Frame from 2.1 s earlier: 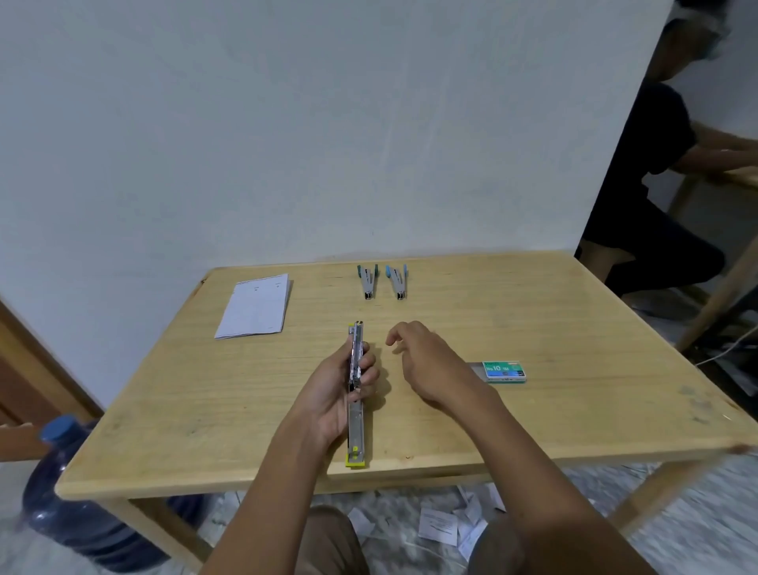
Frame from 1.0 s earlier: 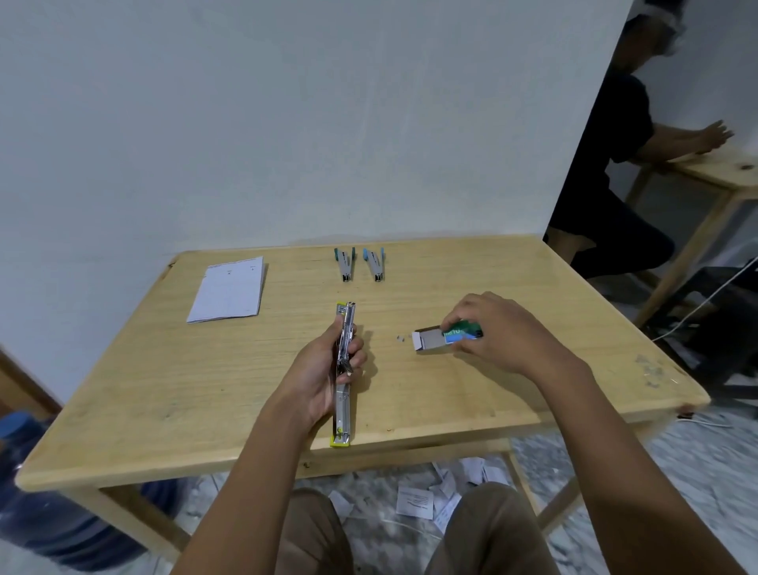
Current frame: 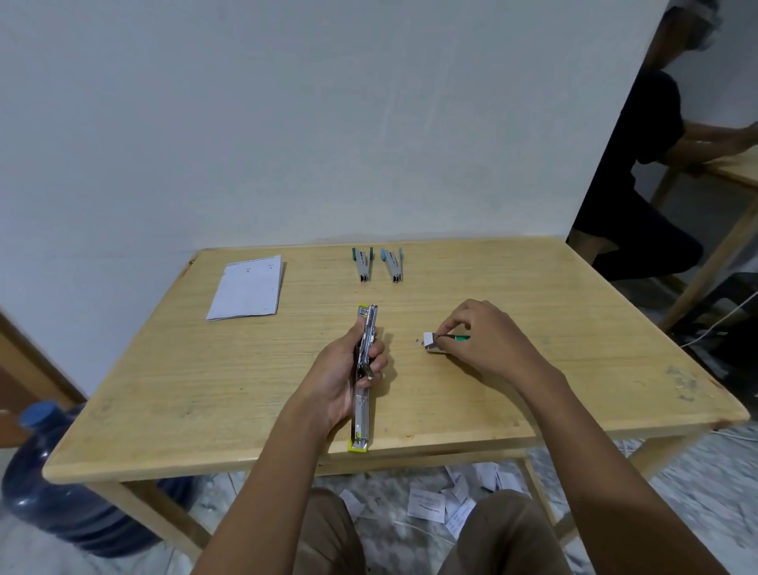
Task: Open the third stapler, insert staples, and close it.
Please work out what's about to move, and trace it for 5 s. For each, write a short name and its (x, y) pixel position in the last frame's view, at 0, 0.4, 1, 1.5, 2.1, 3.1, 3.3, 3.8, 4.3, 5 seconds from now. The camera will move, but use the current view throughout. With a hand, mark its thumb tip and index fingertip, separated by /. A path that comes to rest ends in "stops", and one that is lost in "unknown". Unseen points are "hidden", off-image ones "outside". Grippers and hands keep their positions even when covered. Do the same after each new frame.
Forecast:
green and blue staple box: (450, 343) (468, 344) stops
small strip of staples: hidden (385, 325) (370, 332) (369, 333) (366, 334) hidden hidden hidden hidden hidden
left hand: (367, 316)/(376, 337) (367, 316)/(381, 336) (366, 317)/(390, 338) (365, 319)/(390, 340) (364, 319)/(391, 336) (363, 321)/(382, 332) (361, 320)/(377, 337) (354, 321)/(372, 332) stops
right hand: (434, 338)/(436, 339) (385, 327)/(387, 325) (375, 336)/(376, 339) (374, 335)/(377, 341) (369, 332)/(365, 342) (372, 306)/(383, 299) (373, 319)/(378, 316) (363, 353)/(362, 341) (360, 330)/(360, 326) (358, 367)/(356, 356)

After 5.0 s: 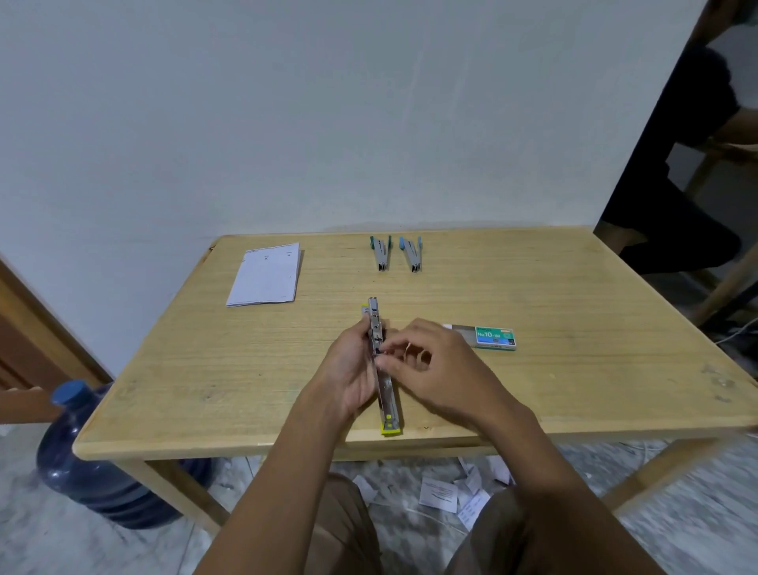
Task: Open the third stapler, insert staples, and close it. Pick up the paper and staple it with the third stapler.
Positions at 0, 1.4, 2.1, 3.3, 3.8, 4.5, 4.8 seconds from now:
yellow stapler: (380, 360) (403, 330) (403, 332) (402, 283) (419, 251) (391, 302) (412, 301)
folded white paper: (265, 275) (265, 275) (265, 275) (277, 250) (341, 258) (352, 268) (350, 272)
left hand: (373, 314)/(396, 326) (396, 309)/(423, 332) (400, 306)/(430, 325) (266, 260)/(271, 264) (308, 288)/(331, 276) (336, 262)/(353, 258) (338, 266)/(351, 254)
right hand: (378, 357)/(376, 346) (405, 289)/(386, 317) (405, 286)/(394, 313) (364, 265)/(369, 289) (380, 244)/(383, 252) (349, 294)/(352, 289) (369, 294)/(379, 301)

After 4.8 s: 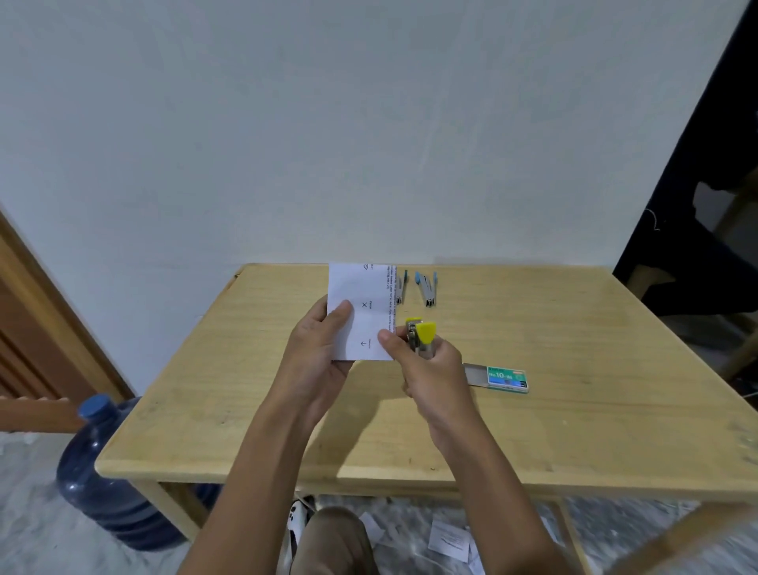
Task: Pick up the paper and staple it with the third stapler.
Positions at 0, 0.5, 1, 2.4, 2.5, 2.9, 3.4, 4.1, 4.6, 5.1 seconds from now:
yellow stapler: (422, 339) (415, 350) (434, 344) (412, 373) (412, 373) (410, 374) (430, 342) (453, 341) (379, 315) (372, 306)
folded white paper: (362, 311) (349, 325) (368, 310) (366, 306) (366, 307) (366, 308) (358, 316) (298, 309) (287, 304) (291, 301)
left hand: (352, 302)/(364, 292) (344, 294)/(353, 295) (382, 338)/(388, 338) (372, 331)/(386, 331) (372, 331)/(387, 331) (369, 328)/(385, 331) (350, 336)/(355, 335) (308, 326)/(298, 323) (305, 323)/(299, 323) (299, 322)/(301, 320)
right hand: (380, 331)/(389, 338) (379, 351)/(382, 356) (396, 337)/(399, 348) (388, 345)/(388, 350) (391, 343)/(386, 348) (395, 331)/(383, 349) (395, 340)/(396, 340) (441, 354)/(449, 352) (382, 317)/(391, 326) (368, 321)/(380, 318)

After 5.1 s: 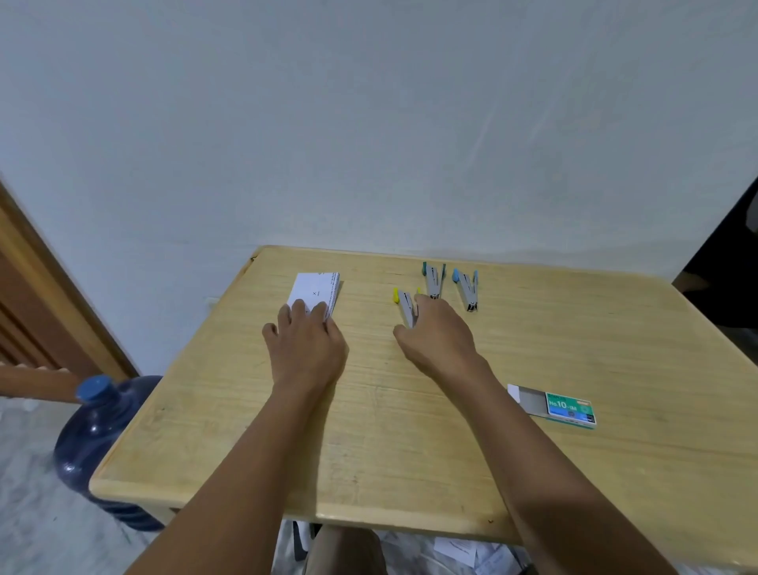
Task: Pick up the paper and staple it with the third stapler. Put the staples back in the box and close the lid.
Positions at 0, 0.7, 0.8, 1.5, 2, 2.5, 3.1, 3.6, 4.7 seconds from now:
yellow stapler: (406, 307) (395, 280) stops
green and blue staple box: (561, 408) (561, 408) (561, 408) (561, 408) (561, 408) (561, 413) (561, 420) (554, 422) (585, 436)
left hand: (324, 321)/(325, 318) (324, 319)/(325, 325) (324, 320)/(326, 329) (341, 323)/(330, 309) (492, 395)/(483, 375) (520, 400)/(512, 377) (536, 418)/(533, 393) (526, 410)/(524, 391) (511, 422)/(527, 422)
right hand: (404, 325)/(416, 322) (397, 297)/(402, 278) (397, 294)/(402, 275) (452, 340)/(443, 333) (576, 421)/(576, 390) (580, 418)/(574, 389) (577, 420)/(566, 390) (570, 423)/(561, 391) (577, 438)/(565, 405)

